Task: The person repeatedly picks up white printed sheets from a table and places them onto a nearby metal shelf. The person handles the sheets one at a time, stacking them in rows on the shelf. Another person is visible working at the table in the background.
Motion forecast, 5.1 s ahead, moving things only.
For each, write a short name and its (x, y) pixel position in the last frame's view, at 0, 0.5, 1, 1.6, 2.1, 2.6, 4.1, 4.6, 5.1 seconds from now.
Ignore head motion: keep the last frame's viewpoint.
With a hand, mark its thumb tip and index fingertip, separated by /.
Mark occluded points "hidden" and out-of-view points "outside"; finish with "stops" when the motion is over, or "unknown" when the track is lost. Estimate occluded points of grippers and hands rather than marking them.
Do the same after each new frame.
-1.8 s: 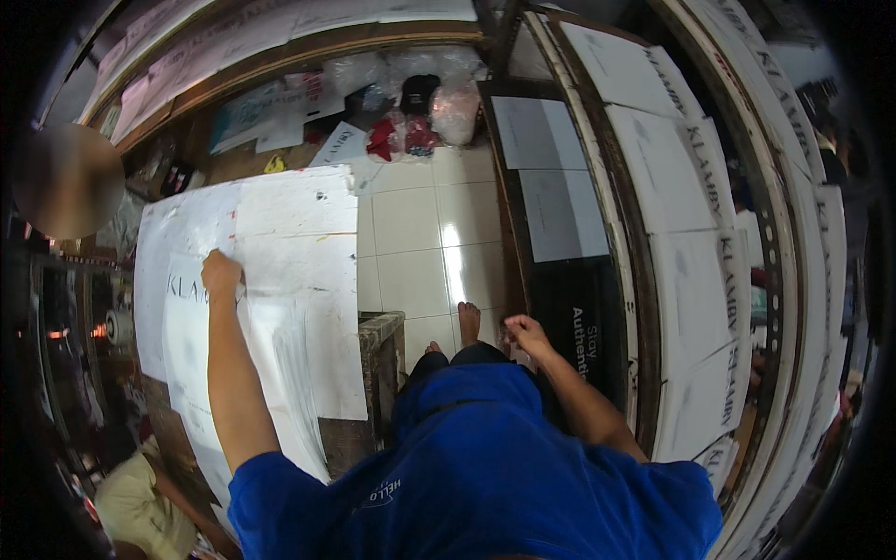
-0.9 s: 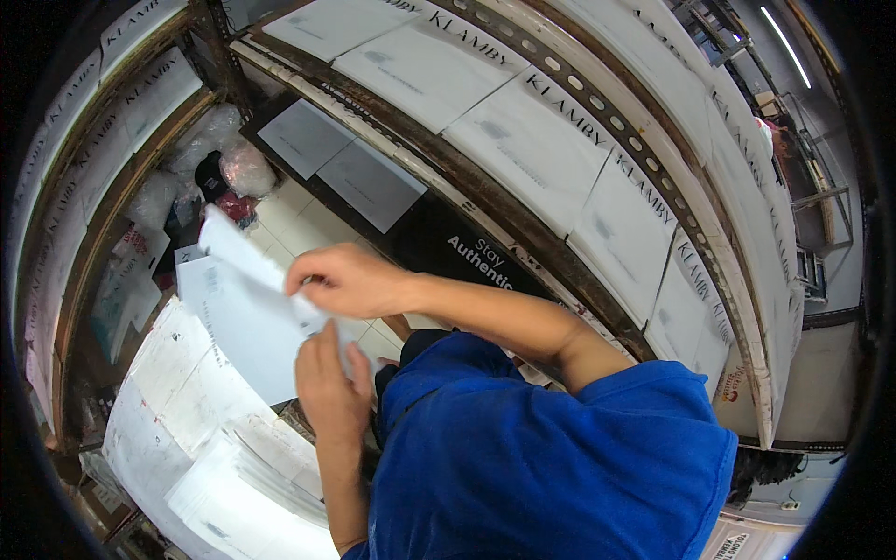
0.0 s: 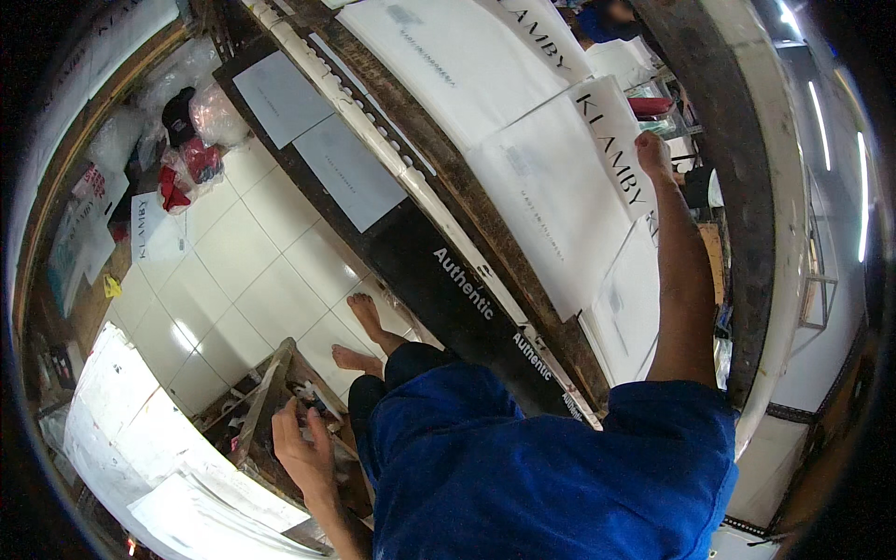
white KLAMBY printed sheet: (560, 196) (562, 195) (578, 185) stops
white KLAMBY printed sheet: hidden hidden hidden hidden outside outside (87, 315) (249, 106) (465, 93)
left hand: (307, 413)/(293, 399) (299, 405)/(284, 393) (260, 433)/(239, 425) (189, 457)/(177, 456) (163, 470)/(155, 473) (160, 529)/(164, 538) (120, 346)/(113, 344) (128, 335)/(114, 317) (136, 362)/(129, 359)
right hand: (641, 144)/(638, 142) (646, 141)/(645, 137) (494, 87)/(482, 76) (308, 277)/(320, 275) (309, 245)/(313, 242) (279, 209)/(282, 207) (88, 345)/(90, 332) (394, 60)/(381, 54) (570, 47)/(566, 46)

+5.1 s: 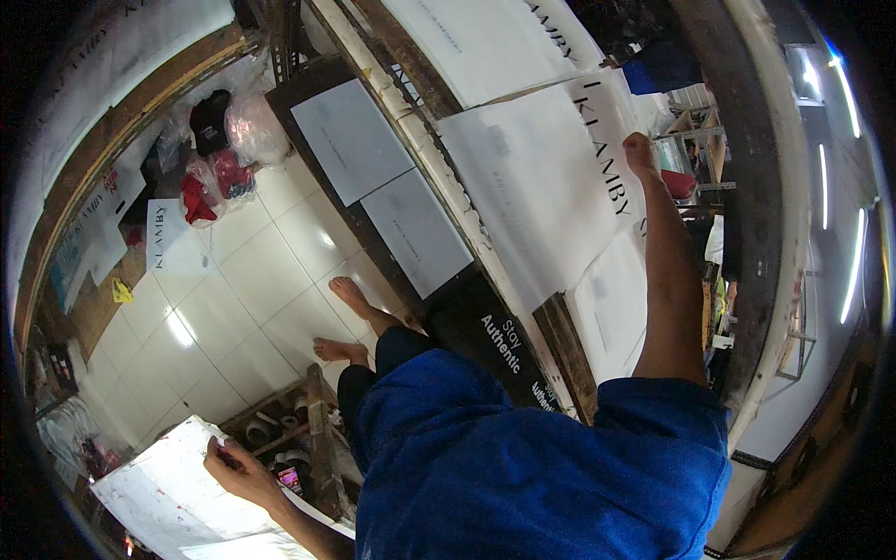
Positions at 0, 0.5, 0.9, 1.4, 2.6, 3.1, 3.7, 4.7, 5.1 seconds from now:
white KLAMBY printed sheet: (539, 189) (572, 181) (569, 162) stops
white KLAMBY printed sheet: hidden hidden hidden hidden outside outside (222, 543) (107, 377) (160, 249)
left hand: (223, 445)/(212, 440) (221, 444)/(212, 442) (223, 445)/(215, 441) (226, 443)/(221, 437) (206, 552)/outside (153, 497)/(159, 509) (165, 516)/(166, 521) (147, 384)/(132, 377) (187, 338)/(171, 331)
right hand: (626, 144)/(624, 143) (647, 127)/(647, 124) (597, 69)/(594, 62) (286, 83)/(274, 73) (256, 247)/(249, 240) (307, 234)/(303, 225) (258, 282)/(256, 275) (134, 409)/(119, 379) (197, 231)/(180, 233)

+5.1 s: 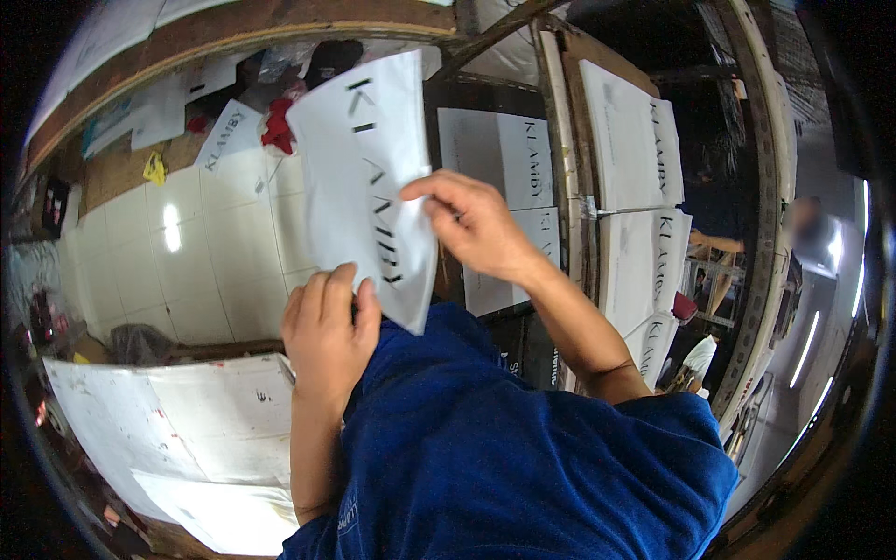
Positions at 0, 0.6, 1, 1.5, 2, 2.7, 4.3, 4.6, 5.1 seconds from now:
white KLAMBY printed sheet: (367, 189) (591, 123) (619, 143) (625, 114) (625, 114) hidden hidden hidden hidden
white KLAMBY printed sheet: hidden hidden hidden hidden hidden (164, 513) hidden outside outside
left hand: (358, 286)/(346, 272) (307, 274)/(300, 265) (322, 255)/(316, 246) (324, 249)/(316, 240) (253, 297)/(237, 297) (150, 435)/(144, 451) (87, 204)/(76, 190) unknown
right hand: (437, 205)/(413, 195) (659, 150)/(658, 150) (676, 161)/(676, 163) (682, 144)/(684, 142) (436, 31)/(424, 31) (246, 185)/(241, 184) unknown

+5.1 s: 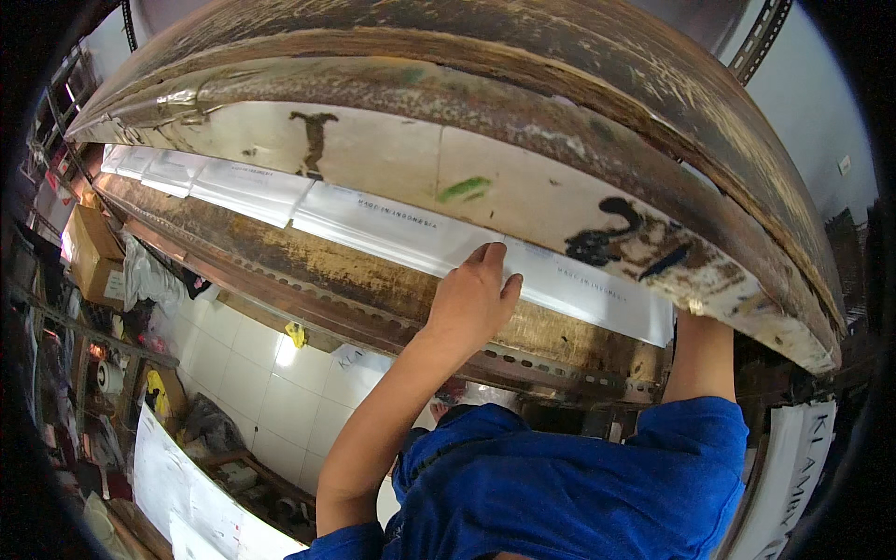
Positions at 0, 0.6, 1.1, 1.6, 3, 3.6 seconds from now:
white KLAMBY printed sheet: (588, 290) (593, 298) (536, 293) (536, 293) hidden hidden
left hand: (510, 284)/(495, 260) (522, 288)/(509, 267) (400, 338)/(381, 318) (262, 524)/(249, 531) (210, 499)/(204, 499) (229, 479)/(222, 477)
right hand: (662, 222)/(660, 222) (654, 203)/(653, 201) (570, 100)/(567, 96) (202, 262)/(194, 264) (284, 425)/(283, 424) (243, 458)/(240, 456)

